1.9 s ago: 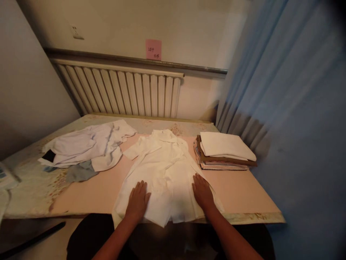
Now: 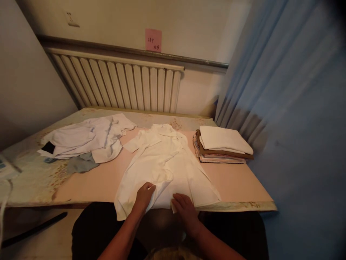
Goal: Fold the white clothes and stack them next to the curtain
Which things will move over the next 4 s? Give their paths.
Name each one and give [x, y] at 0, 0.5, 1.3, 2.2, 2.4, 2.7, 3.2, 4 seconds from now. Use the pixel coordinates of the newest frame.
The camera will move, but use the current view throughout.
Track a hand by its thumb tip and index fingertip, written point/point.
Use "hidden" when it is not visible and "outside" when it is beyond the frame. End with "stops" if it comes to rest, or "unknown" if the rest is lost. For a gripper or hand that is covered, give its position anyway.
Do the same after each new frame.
left hand: [154, 186]/[153, 190] [154, 185]/[153, 190] [158, 181]/[157, 186] [168, 200]/[169, 202] [164, 191]/[166, 192] [168, 182]/[171, 174] [169, 182]/[171, 172] [150, 171]/[151, 163]
right hand: [176, 206]/[171, 201] [173, 205]/[170, 205] [169, 205]/[165, 207] [184, 209]/[180, 210] [192, 195]/[187, 192] [196, 183]/[193, 176] [198, 184]/[199, 177] [176, 175]/[174, 168]

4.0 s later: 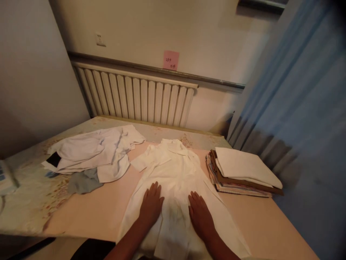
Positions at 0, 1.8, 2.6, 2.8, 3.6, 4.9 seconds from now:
white collared shirt: [175, 189] [166, 185] [166, 181] [167, 179] [166, 180] [172, 185]
left hand: [161, 197]/[161, 187] [153, 184]/[152, 175] [153, 185]/[153, 176] [153, 185]/[153, 176] [156, 187]/[155, 177] [153, 184]/[154, 176]
right hand: [191, 207]/[188, 196] [209, 177]/[211, 180] [164, 151]/[166, 153] [160, 150]/[163, 147] [156, 144]/[155, 142] [198, 179]/[196, 176]

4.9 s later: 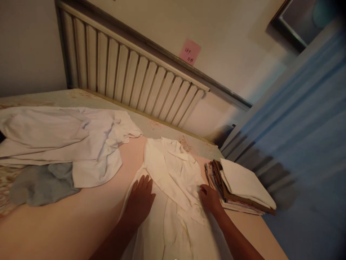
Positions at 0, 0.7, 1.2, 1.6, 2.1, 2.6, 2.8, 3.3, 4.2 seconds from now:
left hand: [151, 192]/[152, 181] [151, 192]/[152, 181] [152, 192]/[152, 181] [152, 192]/[153, 181] [151, 193]/[153, 181] [152, 192]/[153, 181] [152, 192]/[152, 181] [152, 193]/[153, 181] [149, 227]/[151, 207]
right hand: [202, 191]/[199, 187] [209, 191]/[209, 196] [208, 196]/[207, 199] [199, 205]/[195, 194] [193, 206]/[191, 195] stops

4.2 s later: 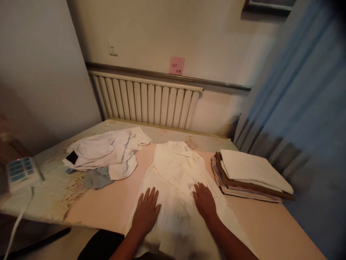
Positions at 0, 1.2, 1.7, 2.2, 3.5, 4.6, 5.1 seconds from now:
white collared shirt: [176, 191] [175, 191] [178, 192] [184, 192] [188, 192] [176, 186] [179, 182]
left hand: [157, 205]/[158, 192] [133, 222]/[133, 218] [146, 217]/[148, 207] [189, 227]/[189, 208] [177, 217]/[176, 215] [162, 189]/[159, 192] unknown
right hand: [195, 193]/[194, 185] [196, 192]/[194, 186] [197, 192]/[195, 186] [198, 192]/[195, 185] [198, 191]/[195, 185] [186, 171]/[183, 175] [165, 148]/[165, 149]

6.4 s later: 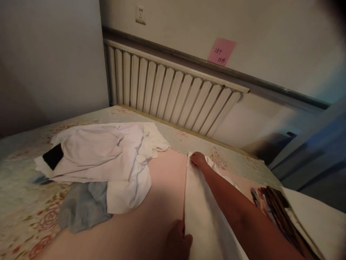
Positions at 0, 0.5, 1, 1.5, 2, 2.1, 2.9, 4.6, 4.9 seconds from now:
white collared shirt: [205, 213] [205, 213] [200, 210] [192, 209] [203, 231] [206, 235] [209, 248] hidden [220, 241]
left hand: [186, 239]/[188, 236] [186, 239]/[189, 236] [180, 237]/[186, 229] [168, 220]/[171, 212] [171, 244]/[171, 238] [171, 259]/[172, 252] outside [178, 220]/[179, 206] [177, 219]/[179, 207]
right hand: [190, 156]/[192, 155] [188, 156]/[189, 156] [182, 152]/[184, 152] [180, 149]/[181, 147] [259, 232]/[251, 226] outside/[270, 255] outside unknown

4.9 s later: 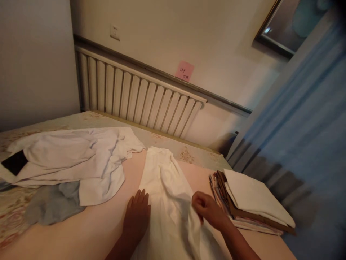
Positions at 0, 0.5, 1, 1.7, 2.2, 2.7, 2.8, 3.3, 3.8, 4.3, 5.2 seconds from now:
white collared shirt: [170, 206] [168, 199] [169, 199] [173, 201] [174, 205] [173, 209] [173, 213] stops
right hand: [194, 204]/[195, 207] [181, 173]/[181, 174] [188, 168]/[187, 170] [194, 182]/[195, 186] [207, 207]/[205, 209] [218, 233]/[222, 240] [221, 244]/[226, 251] outside/[229, 259] outside outside outside

